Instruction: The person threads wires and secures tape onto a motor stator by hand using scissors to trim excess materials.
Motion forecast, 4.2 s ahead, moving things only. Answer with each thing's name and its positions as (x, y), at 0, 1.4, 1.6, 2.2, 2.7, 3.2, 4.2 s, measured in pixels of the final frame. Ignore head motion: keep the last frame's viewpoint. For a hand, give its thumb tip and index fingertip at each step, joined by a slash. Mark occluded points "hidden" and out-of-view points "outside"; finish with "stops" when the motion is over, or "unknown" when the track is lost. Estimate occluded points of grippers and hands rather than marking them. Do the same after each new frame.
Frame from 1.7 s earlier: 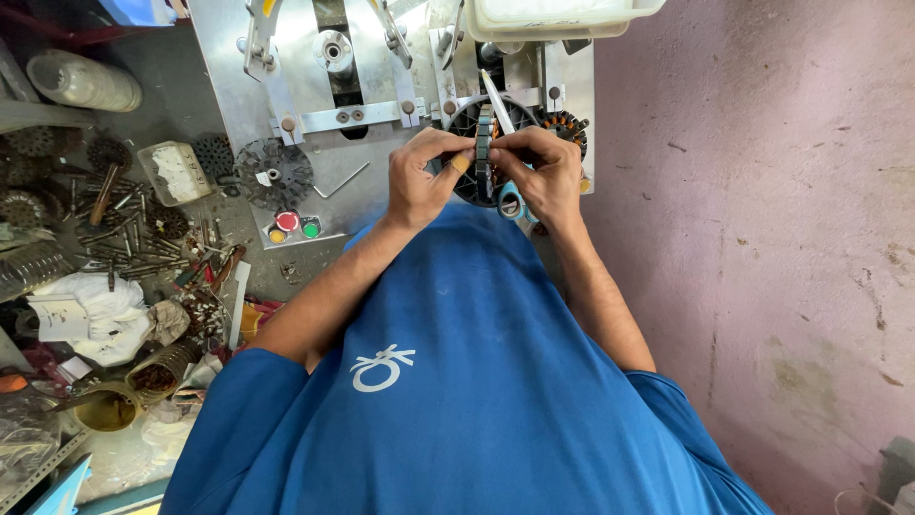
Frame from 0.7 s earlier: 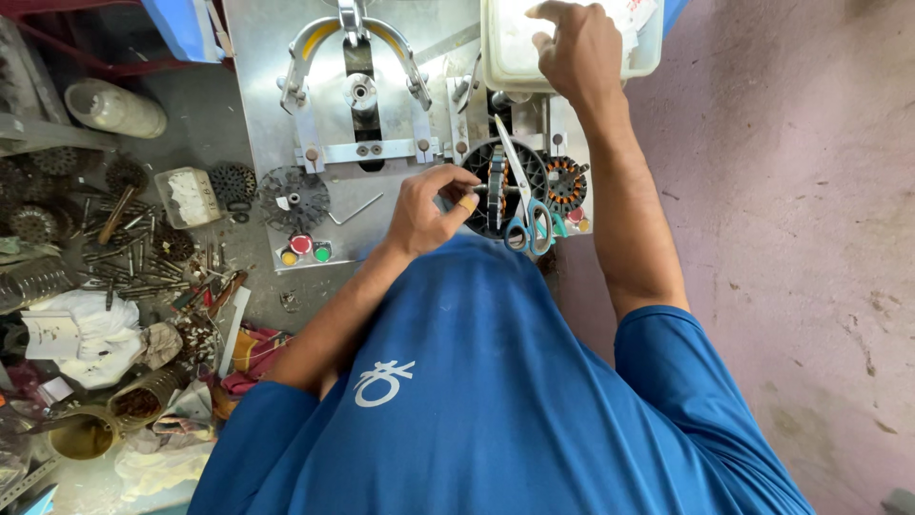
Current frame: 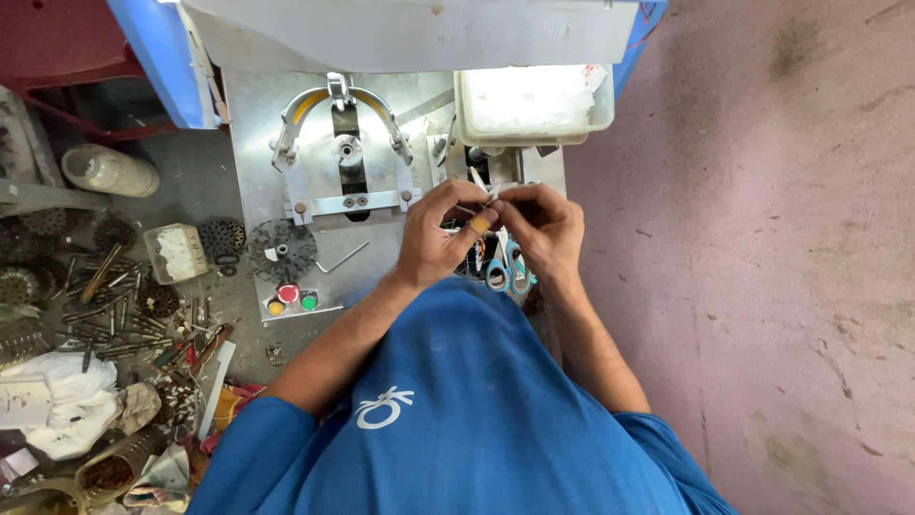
blue-handled scissors: (503, 243) (503, 243) (503, 243) (511, 237) (509, 278) (491, 277) (504, 274)
small translucent white insulation strip: (493, 200) (499, 245) (501, 252) (474, 215) (461, 192) stops
left hand: (495, 218)/(489, 200) (494, 244)/(494, 225) (500, 256)/(501, 240) (469, 217)/(469, 207) (464, 202)/(459, 185) stops
right hand: (502, 202)/(504, 194) (506, 245)/(507, 234) (500, 258)/(509, 245) (499, 277)/(520, 261) (500, 315)/(496, 290) (481, 317)/(485, 296) (498, 315)/(502, 291)

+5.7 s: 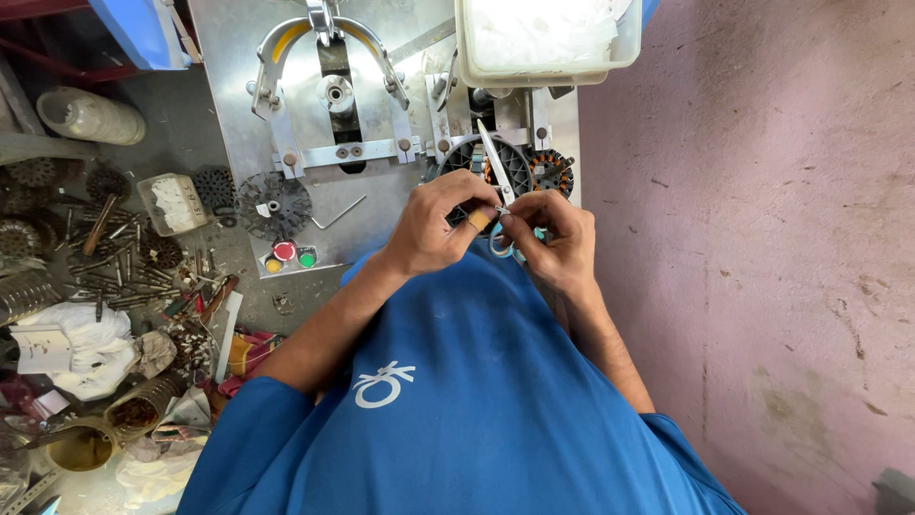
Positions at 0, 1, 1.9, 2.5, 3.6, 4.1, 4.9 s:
copper-wound stator on a shaft: (482, 175) (482, 175) (479, 195) (480, 186) (480, 187) (469, 181) (475, 189)
small translucent white insulation strip: (502, 210) (505, 189) (484, 181) (480, 180) (479, 184) hidden hidden
left hand: (492, 208)/(493, 202) (498, 209)/(496, 182) (497, 239)/(491, 157) (470, 186)/(471, 179) (470, 186)/(467, 183) (462, 174)/(461, 162) (455, 155)/(453, 144)
right hand: (507, 216)/(513, 209) (506, 196)/(510, 181) (491, 184)/(492, 174) (494, 184)/(494, 179) (490, 186)/(490, 181) (547, 28)/(546, 20) (553, 4)/(555, 3)

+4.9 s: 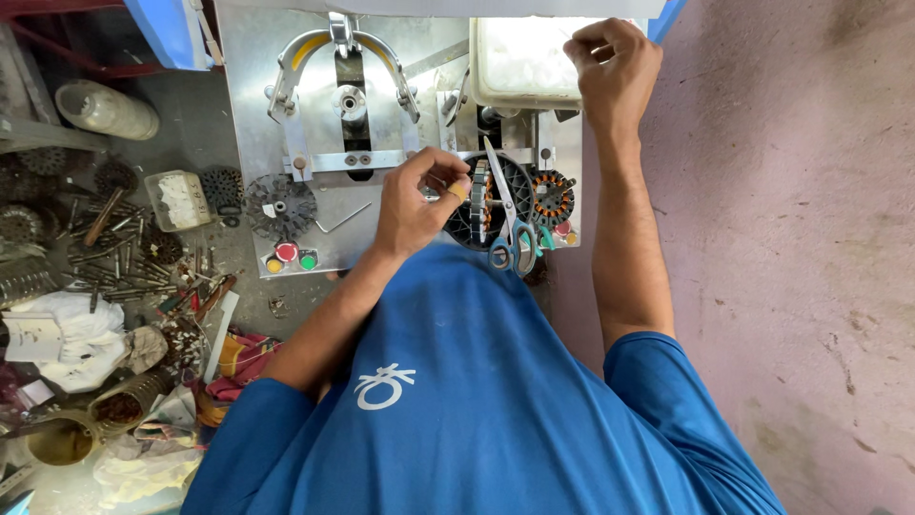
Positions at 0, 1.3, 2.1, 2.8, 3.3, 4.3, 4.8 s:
blue-handled scissors: (510, 215) (525, 242) (508, 247) (523, 236) (522, 215) stops
small translucent white insulation strip: (568, 39) (498, 156) (480, 154) (479, 155) (491, 167) (520, 222) (507, 222)
left hand: (472, 175)/(471, 164) (502, 161)/(501, 145) (486, 158)/(478, 130) (481, 162)/(473, 151) (485, 169)/(487, 164) (510, 232)/(513, 218) (499, 235)/(499, 221)
right hand: (576, 40)/(578, 39) (509, 273)/(517, 267) (496, 289)/(502, 275) (513, 277)/(521, 263) (513, 252)/(520, 239) (524, 228)/(528, 224) (511, 226)/(515, 212)

